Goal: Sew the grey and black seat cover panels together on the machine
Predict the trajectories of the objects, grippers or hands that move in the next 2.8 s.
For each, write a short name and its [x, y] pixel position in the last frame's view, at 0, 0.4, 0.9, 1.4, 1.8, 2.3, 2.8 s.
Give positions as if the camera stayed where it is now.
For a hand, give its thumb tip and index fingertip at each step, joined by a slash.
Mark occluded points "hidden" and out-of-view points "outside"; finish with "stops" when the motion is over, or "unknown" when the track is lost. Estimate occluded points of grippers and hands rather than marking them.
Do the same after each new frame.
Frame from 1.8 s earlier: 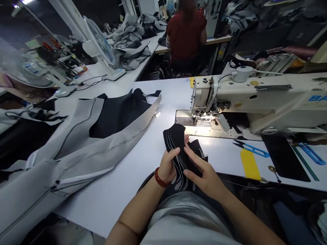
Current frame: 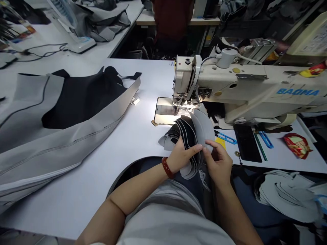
stack of curved grey and black fabric panels: [193, 142] [194, 143] [196, 141] [199, 142] [196, 145] [182, 138] [164, 132]
left hand: [206, 144]/[199, 135] [203, 151]/[201, 129] [203, 149]/[200, 131] [211, 157]/[195, 127] [201, 153]/[189, 141] [191, 151]/[183, 132] [168, 139]/[168, 126]
right hand: [202, 148]/[203, 142] [209, 145]/[207, 144] [204, 149]/[204, 140] [206, 147]/[212, 146] [208, 146]/[209, 145] [194, 151]/[202, 131] [171, 153]/[167, 140]

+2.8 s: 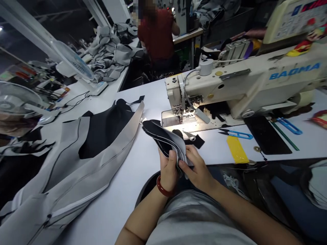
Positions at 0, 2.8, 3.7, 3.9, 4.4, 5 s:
stack of curved grey and black fabric panels: [169, 143] [174, 151] [190, 168] [193, 172] [170, 164] [168, 162]
right hand: [178, 161]/[173, 149] [164, 166]/[168, 154] [184, 183]/[189, 148] [194, 174]/[188, 152] [178, 174]/[173, 151] [175, 162]/[170, 150]

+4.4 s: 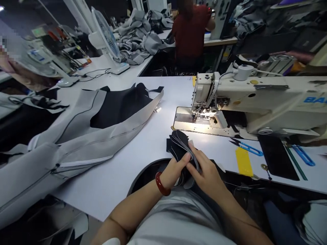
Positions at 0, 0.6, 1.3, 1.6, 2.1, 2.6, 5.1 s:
stack of curved grey and black fabric panels: [181, 151] [183, 152] [179, 150] [182, 150] [188, 152] [195, 150] hidden
left hand: [191, 154]/[195, 146] [187, 139]/[195, 141] [184, 126]/[186, 137] [191, 131]/[193, 141] [202, 140]/[198, 139] [209, 135]/[208, 140] unknown
right hand: [186, 162]/[186, 141] [187, 151]/[183, 140] [196, 151]/[191, 141] [195, 150]/[198, 135] [205, 146]/[207, 141] [203, 154]/[203, 148] [322, 225]/[309, 218]

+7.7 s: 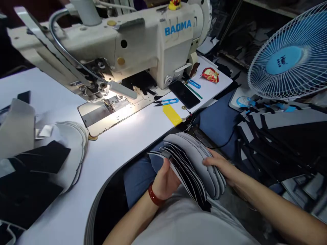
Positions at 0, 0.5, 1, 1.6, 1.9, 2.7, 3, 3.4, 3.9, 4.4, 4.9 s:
stack of curved grey and black fabric panels: [190, 167] [197, 167] [209, 153] [182, 165] [182, 166] [184, 164] [186, 164] [185, 164] [186, 165] [184, 162] [185, 160]
left hand: [169, 158]/[188, 157] [180, 156]/[191, 165] [186, 151]/[190, 142] [183, 147]/[186, 146] [183, 148]/[187, 148] [180, 147]/[183, 147] [181, 147]/[185, 148] [182, 148]/[187, 150] [181, 147]/[186, 148] [182, 151]/[185, 149] [183, 152]/[184, 151]
right hand: [200, 160]/[192, 147] [197, 158]/[192, 153] [237, 132]/[233, 127] [192, 155]/[186, 147] [189, 160]/[185, 147] [190, 158]/[188, 149] [200, 150]/[193, 152] [191, 157]/[190, 154] [196, 154]/[190, 155] [196, 152]/[191, 154] [200, 148]/[195, 150]

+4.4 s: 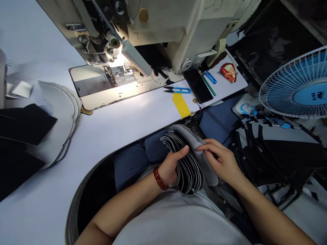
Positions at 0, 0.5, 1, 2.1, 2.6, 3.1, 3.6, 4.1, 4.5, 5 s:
stack of curved grey and black fabric panels: [191, 158] [193, 156] [189, 155] [192, 157] [195, 156] [194, 153] [189, 152] [183, 147] [207, 155] [232, 146]
left hand: [190, 145]/[191, 144] [191, 147]/[190, 146] [192, 145]/[194, 143] [198, 138]/[203, 142] [198, 143]/[198, 148] [196, 140]/[201, 143] [197, 140]/[203, 144] [181, 136]/[195, 141] [205, 154]/[198, 145] [216, 140]/[215, 139]
right hand: [204, 149]/[197, 150] [208, 145]/[202, 147] [193, 153]/[196, 147] [200, 154]/[198, 148] [201, 149]/[198, 151] [203, 147]/[202, 147] [192, 154]/[194, 148] [181, 162]/[190, 129] [212, 146]/[207, 146] [265, 152]/[245, 137]

